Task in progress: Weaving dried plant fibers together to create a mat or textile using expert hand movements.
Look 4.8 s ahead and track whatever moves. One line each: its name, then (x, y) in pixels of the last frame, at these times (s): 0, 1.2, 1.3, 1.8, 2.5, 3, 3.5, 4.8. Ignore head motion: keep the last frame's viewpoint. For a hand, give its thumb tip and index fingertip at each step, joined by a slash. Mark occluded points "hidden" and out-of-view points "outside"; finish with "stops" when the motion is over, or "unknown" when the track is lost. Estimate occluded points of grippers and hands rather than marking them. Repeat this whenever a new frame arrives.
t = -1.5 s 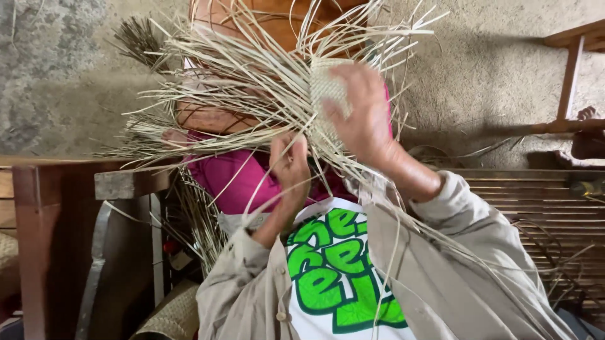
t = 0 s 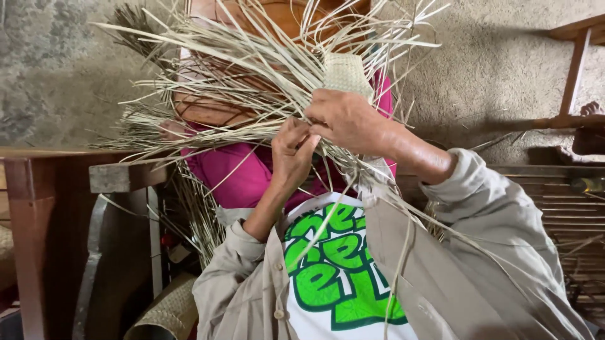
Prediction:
left hand: (317, 134)/(319, 133) (325, 126)/(326, 124) (327, 126)/(328, 124) (333, 129)/(330, 125) (331, 124)/(328, 125) (337, 125)/(337, 133) (338, 124)/(336, 126) (339, 124)/(338, 117)
right hand: (310, 130)/(318, 124) (343, 136)/(352, 146) (342, 137)/(350, 149) (335, 133)/(320, 130) (336, 150)/(340, 145) (351, 145)/(352, 143) (327, 119)/(334, 124) (335, 125)/(340, 128)

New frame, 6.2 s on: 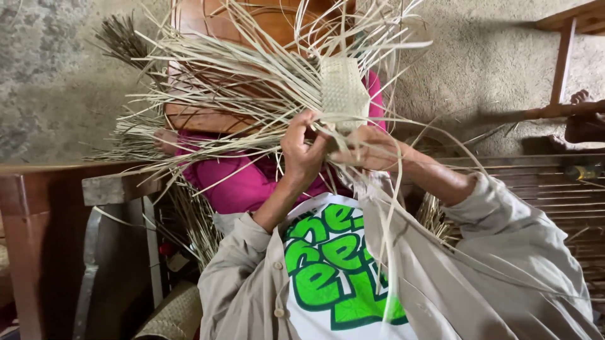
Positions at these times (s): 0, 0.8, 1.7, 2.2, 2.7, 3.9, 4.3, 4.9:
partly woven straw mat with loose fiber strands: (341, 96) (334, 94) (318, 91) (322, 94) (313, 94) (326, 92) (328, 92) (332, 93)
left hand: (330, 124)/(323, 117) (311, 122)/(310, 128) (301, 119)/(293, 120) (305, 118)/(300, 123) (287, 142)/(290, 152) (306, 138)/(303, 134) (310, 135)/(304, 134) (309, 127)/(309, 125)
right hand: (344, 155)/(357, 163) (327, 150)/(341, 168) (298, 125)/(294, 116) (285, 155)/(282, 150) (315, 100)/(311, 83) (296, 130)/(303, 126) (292, 121)/(299, 124) (314, 156)/(315, 153)

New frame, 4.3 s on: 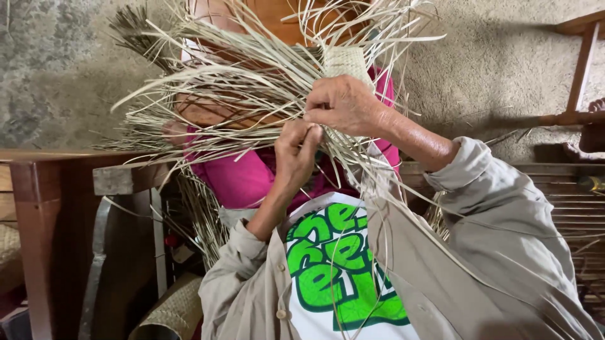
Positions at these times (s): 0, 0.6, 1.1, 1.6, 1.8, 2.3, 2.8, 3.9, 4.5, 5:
partly woven straw mat with loose fiber strands: (344, 89) (348, 90) (357, 90) (354, 91) (355, 90) (357, 90) (360, 91) (351, 90) (356, 92) (356, 94)
left hand: (322, 132)/(317, 131) (322, 124)/(323, 122) (334, 125)/(334, 122) (336, 127)/(333, 127) (337, 125)/(337, 124) (339, 124)/(339, 129) (346, 125)/(344, 127) (336, 120)/(336, 130) (348, 127)/(347, 124) (346, 125)/(348, 130)
right hand: (305, 116)/(313, 120) (327, 154)/(328, 150) (347, 142)/(344, 141) (332, 125)/(330, 123) (331, 126)/(334, 123) (345, 130)/(348, 120) (360, 140)/(363, 138) (362, 130)/(367, 132) (360, 127)/(363, 134) (345, 116)/(345, 112)

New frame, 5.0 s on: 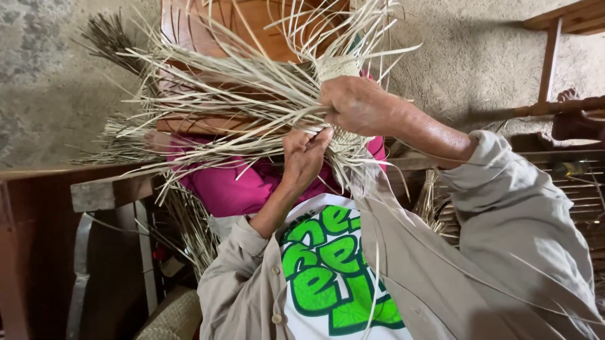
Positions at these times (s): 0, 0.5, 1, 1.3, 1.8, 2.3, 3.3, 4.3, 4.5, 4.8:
left hand: (330, 127)/(333, 132) (318, 123)/(318, 129) (326, 124)/(317, 123) (333, 126)/(321, 119) (207, 67)/(196, 65) (324, 126)/(319, 126) (318, 130)/(315, 138) (324, 128)/(320, 138) (325, 127)/(321, 135) (320, 130)/(315, 150)
right hand: (329, 119)/(329, 115) (334, 136)/(341, 138) (358, 130)/(367, 139) (339, 170)/(352, 170) (334, 151)/(351, 160) (330, 154)/(340, 168) (327, 156)/(340, 174) (330, 158)/(343, 167) (329, 158)/(342, 167) (326, 158)/(337, 171)

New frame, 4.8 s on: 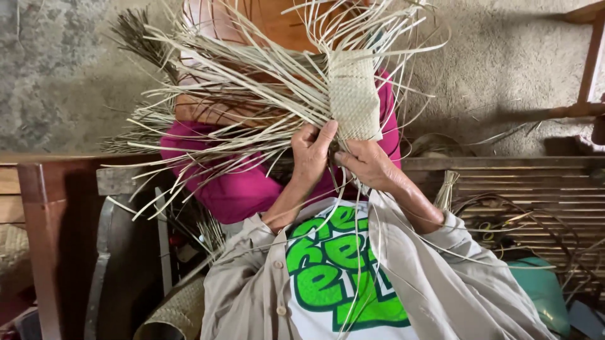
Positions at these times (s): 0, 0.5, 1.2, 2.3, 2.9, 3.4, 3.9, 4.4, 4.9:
partly woven straw mat with loose fiber strands: (353, 96) (351, 99) (349, 99) (348, 92) (369, 35) (348, 66) (358, 59) (370, 11) (351, 36)
left hand: (331, 124)/(325, 145) (331, 125)/(324, 144) (331, 127)/(325, 142) (335, 108)/(330, 122) (359, 54)/(347, 68) (321, 97)/(317, 109) (350, 90)/(347, 96) (368, 43)/(358, 45) (341, 69)/(330, 72)
right hand: (337, 153)/(348, 166) (337, 153)/(346, 167) (333, 154)/(343, 167) (362, 92)/(366, 72) (389, 42)/(396, 21) (349, 84)/(357, 70) (361, 80)/(370, 66) (376, 41)/(391, 20) (342, 67)/(346, 58)

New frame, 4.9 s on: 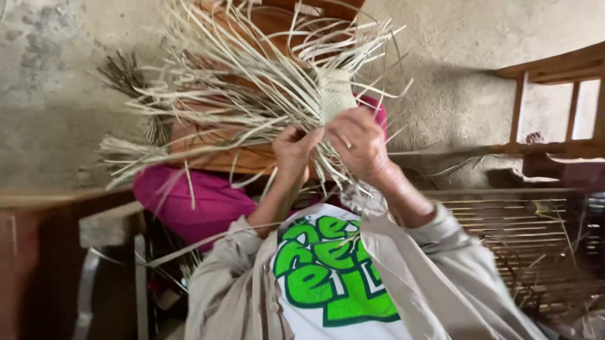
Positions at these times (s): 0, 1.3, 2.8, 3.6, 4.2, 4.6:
partly woven straw mat with loose fiber strands: (335, 104) (332, 113) (338, 116) (343, 110) (345, 111) (347, 105)
left hand: (324, 128)/(314, 129) (306, 126)/(306, 130) (312, 143)/(310, 143) (317, 137)/(318, 131) (322, 137)/(322, 136) (324, 134)/(326, 136)
right hand: (326, 130)/(330, 124) (341, 101)/(347, 83) (353, 178)/(346, 175) (313, 132)/(316, 132) (334, 135)/(336, 132) (343, 149)/(342, 147)

